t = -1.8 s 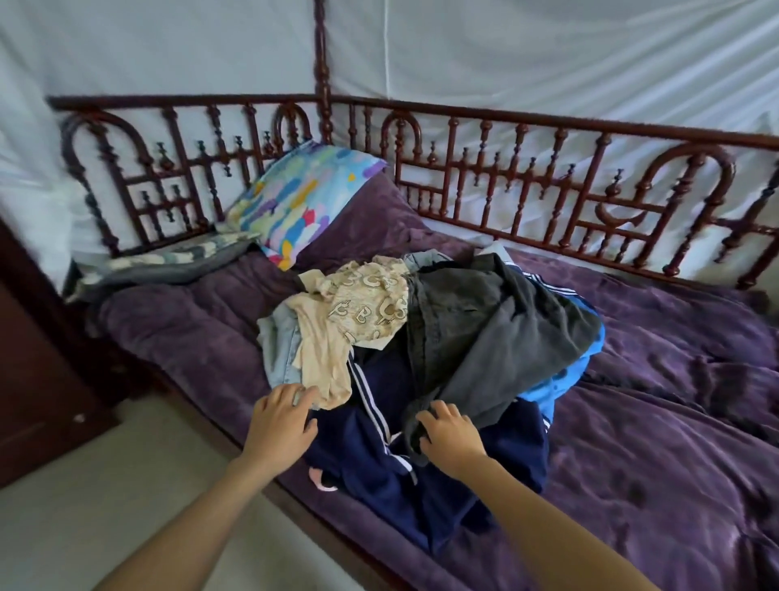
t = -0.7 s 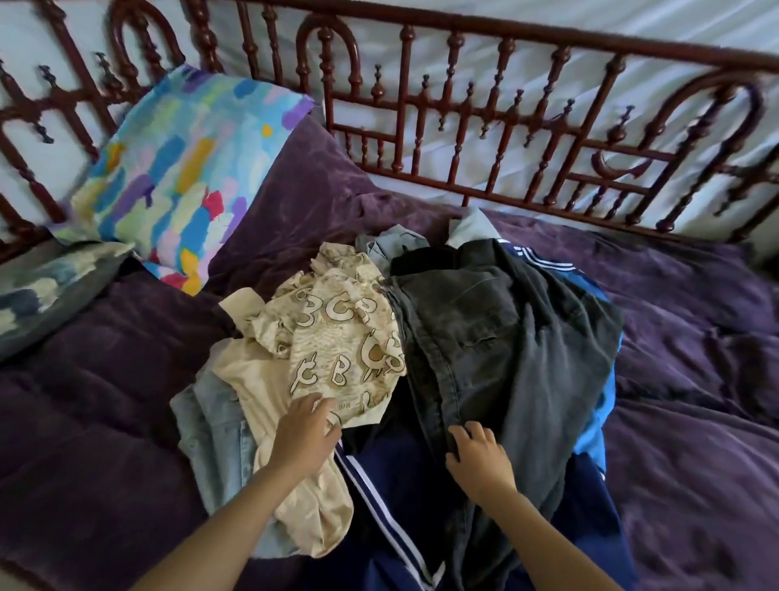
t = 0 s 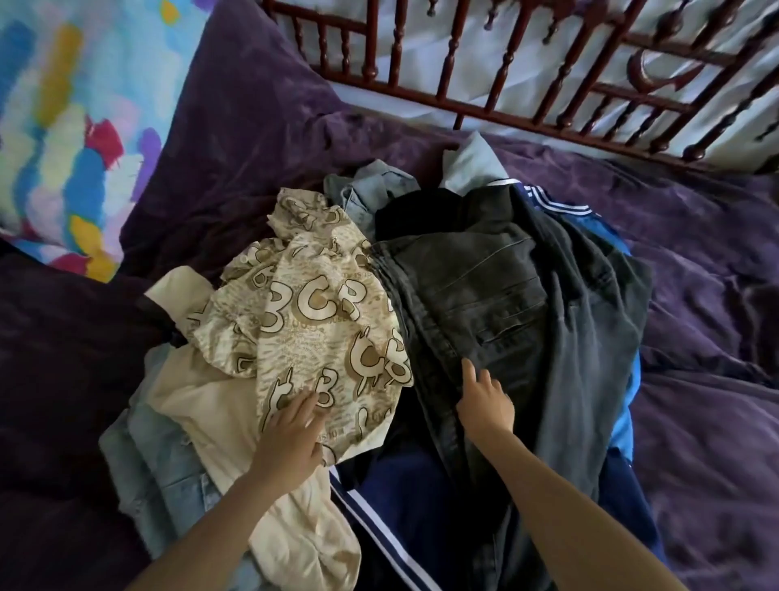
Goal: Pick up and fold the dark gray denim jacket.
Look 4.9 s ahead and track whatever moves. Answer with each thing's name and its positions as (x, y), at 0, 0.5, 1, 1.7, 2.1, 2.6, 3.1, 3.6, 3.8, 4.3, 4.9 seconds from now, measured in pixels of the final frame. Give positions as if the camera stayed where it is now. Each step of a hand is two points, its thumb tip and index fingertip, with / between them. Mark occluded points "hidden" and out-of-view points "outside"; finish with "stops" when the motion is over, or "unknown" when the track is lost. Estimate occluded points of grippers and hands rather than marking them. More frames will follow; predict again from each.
dark gray denim jacket: (523, 353) (524, 365) (624, 462) (625, 503) (619, 496) (613, 487) (603, 487) (614, 520) (623, 555) (557, 574) (543, 513)
left hand: (302, 486)/(318, 437) (381, 455)/(372, 422) (513, 558)/(495, 474) outside/(573, 539) outside/(522, 536) (514, 528)/(482, 474) (495, 494)/(473, 454) outside/(508, 581) outside outside (520, 586)/(481, 537)
right hand: (463, 397)/(468, 355) (530, 434)/(527, 401) outside outside outside outside/(665, 564) outside outside outside outside (603, 497)/(610, 433)

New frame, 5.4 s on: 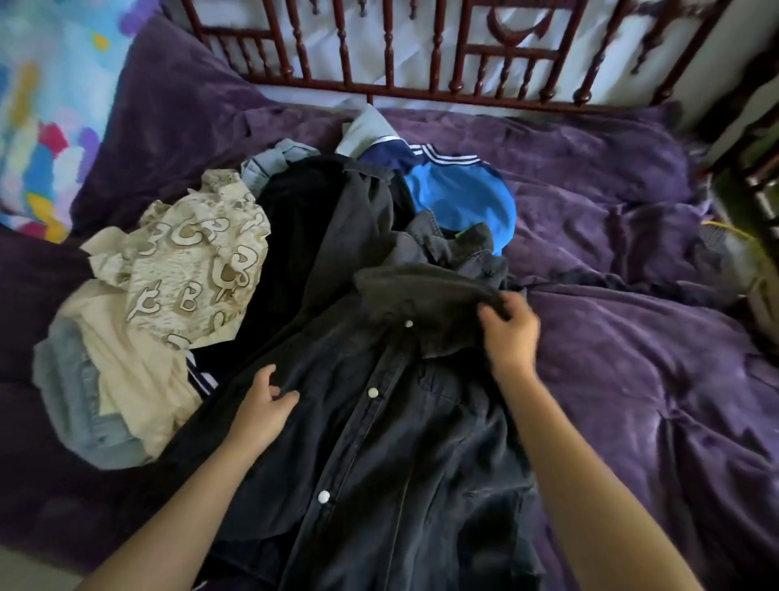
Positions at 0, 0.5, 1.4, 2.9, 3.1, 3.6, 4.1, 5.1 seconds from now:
dark gray denim jacket: (377, 408) (388, 403) (390, 364) (406, 328) (407, 332) (392, 341) (380, 378) (348, 415)
left hand: (297, 388)/(274, 362) (318, 362)/(301, 336) (351, 238)/(328, 233) (359, 232)/(351, 211) (360, 242)/(354, 225) (344, 222)/(324, 192) (234, 470)/(198, 452) (125, 472)/(131, 470)
right hand: (489, 305)/(490, 295) (630, 456)/(649, 463) (390, 379)/(397, 353) (509, 300)/(529, 291) (500, 285)/(525, 271) (512, 286)/(544, 267) (456, 559)/(509, 557) outside

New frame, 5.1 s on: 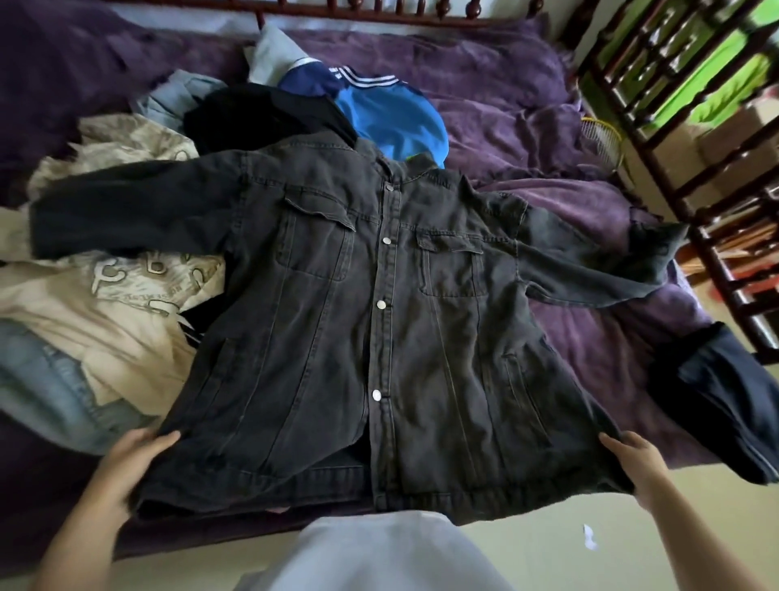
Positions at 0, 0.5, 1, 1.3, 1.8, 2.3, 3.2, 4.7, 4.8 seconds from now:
dark gray denim jacket: (382, 317) (381, 322) (379, 324) (377, 324) (377, 325) (380, 323) (383, 321) (410, 289) (430, 282)
left hand: (178, 434)/(184, 431) (288, 567)/(302, 491) (279, 484)/(286, 452) (264, 422)/(271, 429) (282, 456)/(287, 456) (299, 479)/(294, 459) (361, 492)/(359, 462) (470, 296)/(463, 295) (467, 289)/(463, 288)
right hand: (596, 440)/(602, 448) (408, 464)/(406, 430) (360, 478)/(363, 456) (342, 456)/(350, 448) (362, 452)/(369, 445) (393, 461)/(399, 447) (429, 451)/(419, 448) (641, 242)/(651, 239) (634, 220)/(643, 217)

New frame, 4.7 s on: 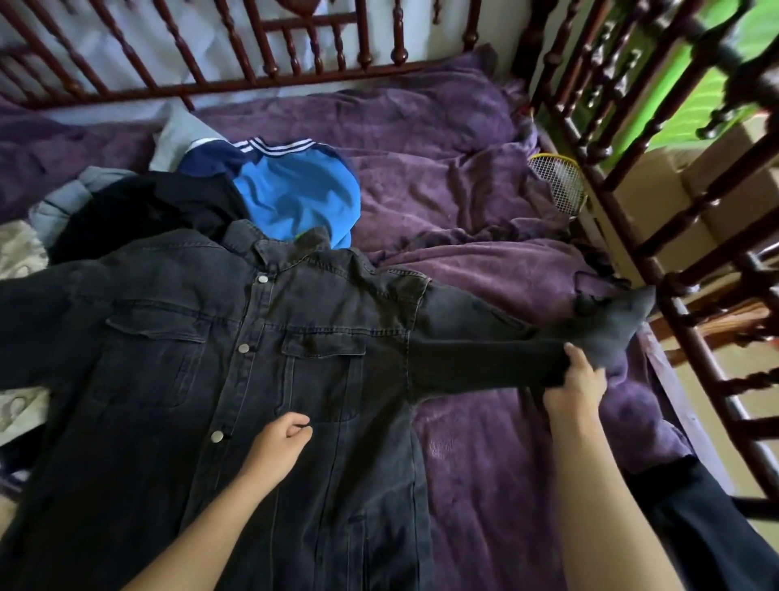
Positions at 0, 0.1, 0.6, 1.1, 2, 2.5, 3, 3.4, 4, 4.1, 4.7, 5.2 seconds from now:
dark gray denim jacket: (231, 420) (230, 424) (228, 432) (221, 443) (218, 449) (209, 448) (202, 444) (182, 450) (129, 437) (72, 448) (237, 450) (230, 454)
left hand: (308, 426)/(310, 420) (302, 419)/(307, 413) (204, 444)/(218, 456) (278, 438)/(299, 386) (47, 586)/(56, 545) (71, 546)/(59, 555) (41, 581)/(47, 569) outside outside outside (75, 556)/(94, 520) (51, 428)/(61, 426)
right hand: (549, 343)/(564, 338) (523, 319)/(530, 319) (371, 513)/(351, 459) (332, 498)/(342, 481) (342, 494)/(336, 448) (356, 432)/(346, 387) (310, 506)/(301, 448) (190, 499)/(187, 455) (165, 520)/(183, 484) (163, 520)/(182, 483) (311, 555)/(323, 563) (229, 441)/(278, 426)

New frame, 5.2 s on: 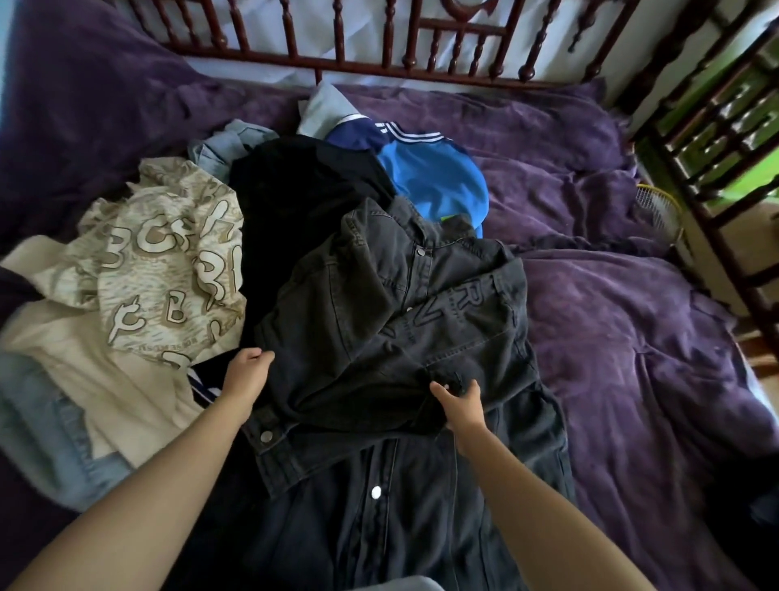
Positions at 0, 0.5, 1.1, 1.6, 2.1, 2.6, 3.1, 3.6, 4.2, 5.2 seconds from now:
dark gray denim jacket: (389, 402) (390, 404) (393, 398) (392, 366) (387, 350) (398, 350) (391, 418) (397, 416) (397, 420) (392, 414)
left hand: (271, 351)/(265, 352) (317, 315)/(289, 298) (335, 302)/(314, 271) (362, 245)/(368, 246) (364, 225)/(341, 196) (319, 192)/(316, 185) (318, 448)/(342, 376) (348, 365)/(371, 370) (343, 352)/(335, 345) (322, 320)/(294, 275)
right hand: (431, 385)/(456, 381) (510, 457)/(518, 455) (505, 419)/(517, 402) (463, 357)/(461, 350) (496, 271)/(513, 249) (550, 268)/(558, 262) (513, 465)/(510, 396) (495, 417)/(469, 378) (514, 388)/(504, 381) (525, 358)/(545, 342)

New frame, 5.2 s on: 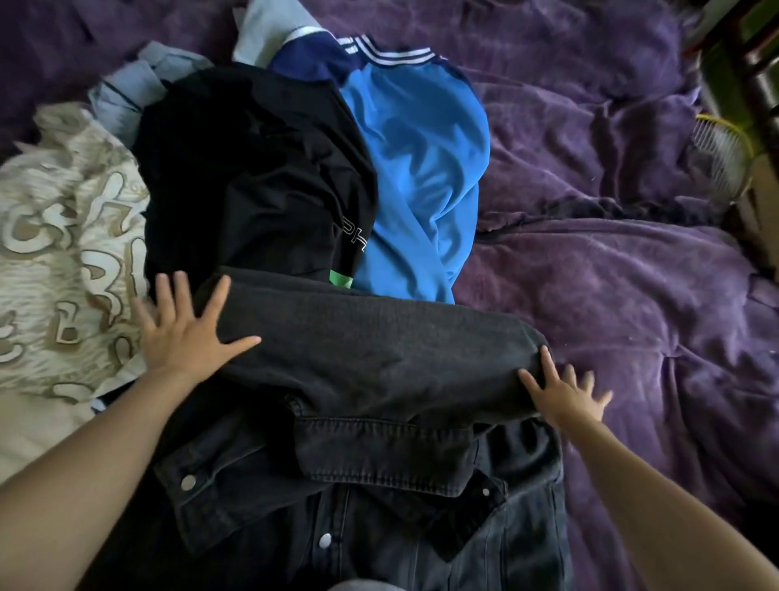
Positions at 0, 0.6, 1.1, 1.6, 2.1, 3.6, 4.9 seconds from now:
dark gray denim jacket: (359, 426) (359, 423) (356, 440) (333, 557) (336, 559) outside outside
left hand: (255, 333)/(216, 274) (303, 359)/(289, 341) (260, 314)/(282, 269) (135, 503)/(141, 474) outside outside/(384, 569) (108, 499)/(110, 496)
right hand: (520, 370)/(547, 346) (469, 353)/(490, 361) (504, 349)/(494, 324) (563, 503)/(561, 468) outside outside outside

